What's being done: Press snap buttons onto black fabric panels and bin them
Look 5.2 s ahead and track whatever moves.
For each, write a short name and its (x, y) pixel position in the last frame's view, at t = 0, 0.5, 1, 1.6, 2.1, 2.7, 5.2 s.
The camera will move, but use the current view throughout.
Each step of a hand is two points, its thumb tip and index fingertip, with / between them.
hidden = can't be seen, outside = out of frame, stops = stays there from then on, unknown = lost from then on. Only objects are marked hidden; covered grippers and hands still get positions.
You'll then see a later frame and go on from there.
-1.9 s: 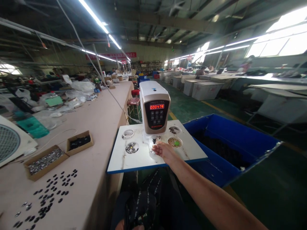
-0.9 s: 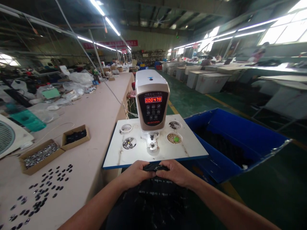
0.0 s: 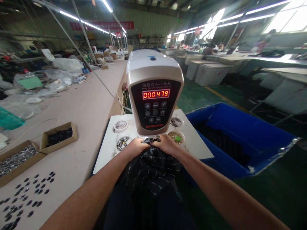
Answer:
left hand: (150, 146)/(150, 148) (151, 146)/(148, 146) (151, 146)/(146, 146) stops
right hand: (152, 142)/(154, 145) (152, 143)/(151, 141) (152, 141)/(152, 144) (151, 141)/(152, 144) (153, 140)/(152, 142) (153, 141)/(151, 139) unknown

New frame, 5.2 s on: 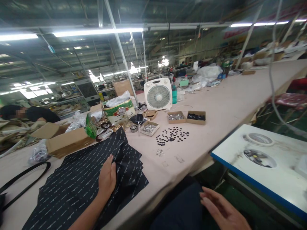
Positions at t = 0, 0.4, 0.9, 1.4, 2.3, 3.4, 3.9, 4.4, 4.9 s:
black printed fabric panel: (84, 185) (111, 185) (155, 201) (161, 212) (166, 215) (180, 196) (184, 204) (179, 212) (180, 226)
black snap button: hidden hidden hidden hidden hidden hidden (164, 144) (174, 162) (189, 210)
left hand: (113, 164)/(113, 156) (149, 185)/(148, 166) (158, 161)/(155, 163) (174, 187)/(172, 176) (172, 193)/(171, 192) (171, 201)/(173, 200) (179, 218)/(176, 206) (169, 207)/(174, 204) (176, 219)/(187, 219)

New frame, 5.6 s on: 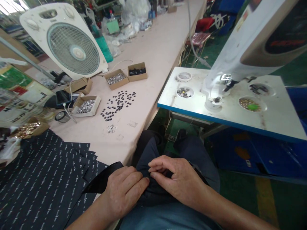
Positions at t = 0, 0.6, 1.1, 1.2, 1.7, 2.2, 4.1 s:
black printed fabric panel: (146, 190) (147, 186) (146, 187) (144, 190) (145, 189) (157, 167) hidden
left hand: (143, 186)/(149, 182) (140, 179)/(148, 176) (151, 177)/(148, 175) (152, 181)/(150, 176) (154, 180)/(151, 179) (155, 172)/(158, 168) unknown
right hand: (154, 173)/(148, 169) (152, 194)/(147, 170) (154, 173)/(144, 164) (154, 176)/(145, 165) (155, 175)/(150, 162) (151, 150)/(157, 158) (119, 128)/(122, 129)

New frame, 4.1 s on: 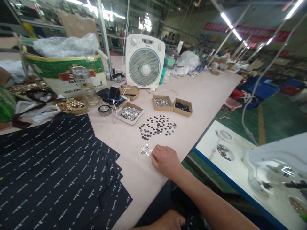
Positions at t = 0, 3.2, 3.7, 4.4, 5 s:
black printed fabric panel: hidden outside outside (263, 204) (258, 202)
right hand: (154, 155)/(155, 157) outside/(298, 213) (287, 229)/(280, 226) (284, 190)/(276, 191) (280, 187)/(272, 187)

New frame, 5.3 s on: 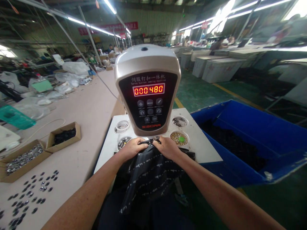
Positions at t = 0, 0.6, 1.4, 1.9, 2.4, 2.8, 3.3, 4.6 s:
black printed fabric panel: (151, 172) (155, 176) (191, 172) (259, 145) hidden hidden hidden hidden
right hand: (153, 140)/(154, 142) (154, 139)/(154, 139) (214, 147)/(210, 146) (268, 159)/(266, 158) outside unknown

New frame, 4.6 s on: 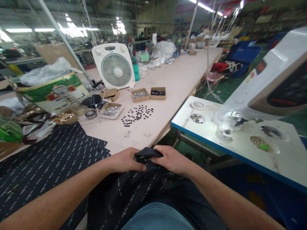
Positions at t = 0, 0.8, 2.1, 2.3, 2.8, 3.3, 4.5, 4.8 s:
black printed fabric panel: (134, 188) (144, 180) (163, 165) (166, 174) (164, 201) (173, 206) (166, 203) (166, 205)
black snap button: hidden hidden (131, 120) (132, 121) (162, 172) (171, 184) (166, 184) (166, 185)
left hand: (145, 170)/(149, 165) (149, 169)/(150, 165) (154, 174)/(154, 178) (153, 185)/(154, 182) (151, 190)/(161, 184) (158, 195)/(167, 191) (156, 191)/(164, 190) (157, 194)/(165, 191)
right hand: (153, 159)/(152, 159) (152, 159)/(147, 156) (134, 121)/(132, 123) (134, 122)/(133, 124) (163, 175)/(164, 170) (173, 189)/(173, 177) (171, 188)/(163, 179) (170, 187)/(164, 178)

